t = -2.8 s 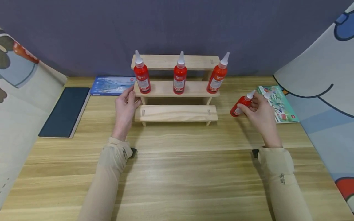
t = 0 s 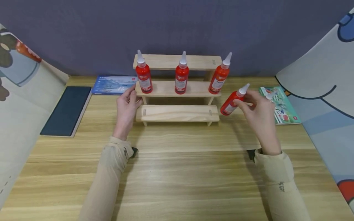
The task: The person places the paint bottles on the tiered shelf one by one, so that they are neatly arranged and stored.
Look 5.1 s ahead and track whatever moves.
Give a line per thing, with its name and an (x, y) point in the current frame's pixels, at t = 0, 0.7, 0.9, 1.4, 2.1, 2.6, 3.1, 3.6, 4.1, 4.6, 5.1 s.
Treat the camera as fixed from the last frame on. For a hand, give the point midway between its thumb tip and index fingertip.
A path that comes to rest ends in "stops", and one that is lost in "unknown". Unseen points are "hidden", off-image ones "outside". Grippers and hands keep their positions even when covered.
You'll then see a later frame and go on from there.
red paint bottle with white nozzle: (233, 102) (225, 103) (221, 105) (218, 106) stops
right hand: (239, 96) (231, 97) (226, 99) (223, 99) (222, 101) (231, 95) (263, 83) (279, 83) (275, 92) (266, 101) (265, 102)

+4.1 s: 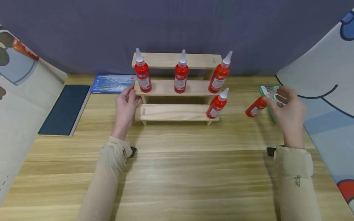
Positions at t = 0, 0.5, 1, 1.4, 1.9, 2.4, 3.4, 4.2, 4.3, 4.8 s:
red paint bottle with white nozzle: (258, 106) (258, 105) (259, 105) (258, 105) (258, 105) (258, 104) (252, 107) (221, 115) (216, 115) (196, 109)
right hand: (275, 91) (266, 100) (265, 102) (265, 102) (267, 101) (268, 99) (259, 102) (230, 107) (225, 106) (202, 103)

